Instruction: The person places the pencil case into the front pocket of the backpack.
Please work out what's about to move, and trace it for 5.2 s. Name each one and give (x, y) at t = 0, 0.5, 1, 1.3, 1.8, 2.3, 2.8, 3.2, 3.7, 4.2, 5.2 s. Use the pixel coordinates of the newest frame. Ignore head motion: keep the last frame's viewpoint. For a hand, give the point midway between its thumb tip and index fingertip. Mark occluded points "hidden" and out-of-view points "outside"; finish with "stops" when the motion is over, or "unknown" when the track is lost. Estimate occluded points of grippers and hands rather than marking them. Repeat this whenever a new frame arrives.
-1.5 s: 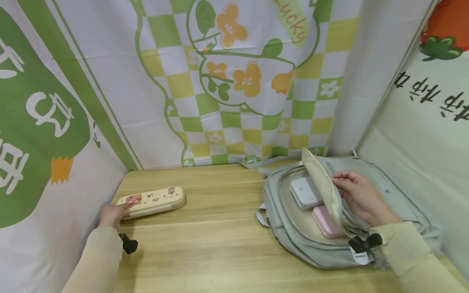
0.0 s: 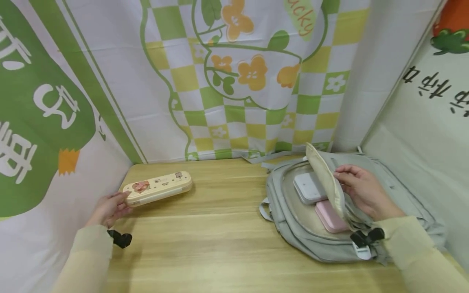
cream cartoon pencil case: (158, 188) (180, 177) (211, 178) (231, 180) (259, 185) (292, 195) (307, 199) (316, 207) (326, 207) (337, 210) (337, 208)
left hand: (136, 191) (152, 180) (181, 178) (201, 177) (229, 179) (260, 188) (279, 195) (287, 202) (299, 206) (315, 210) (327, 208)
right hand: (337, 171) (337, 170) (337, 168) (339, 168) (343, 166) (343, 165) (343, 163) (353, 157) (352, 159) (347, 161) (339, 164)

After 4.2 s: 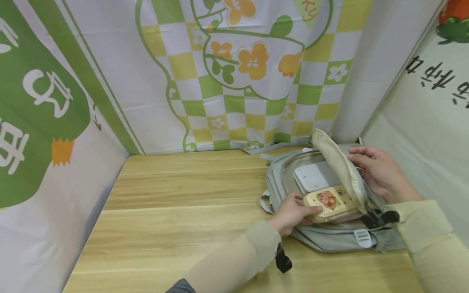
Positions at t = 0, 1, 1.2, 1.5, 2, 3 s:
left hand: (315, 202) (327, 200) (314, 195) (285, 190) (260, 191) (243, 193)
right hand: (349, 153) (341, 156) (339, 158) (334, 161) (322, 167) (299, 174)

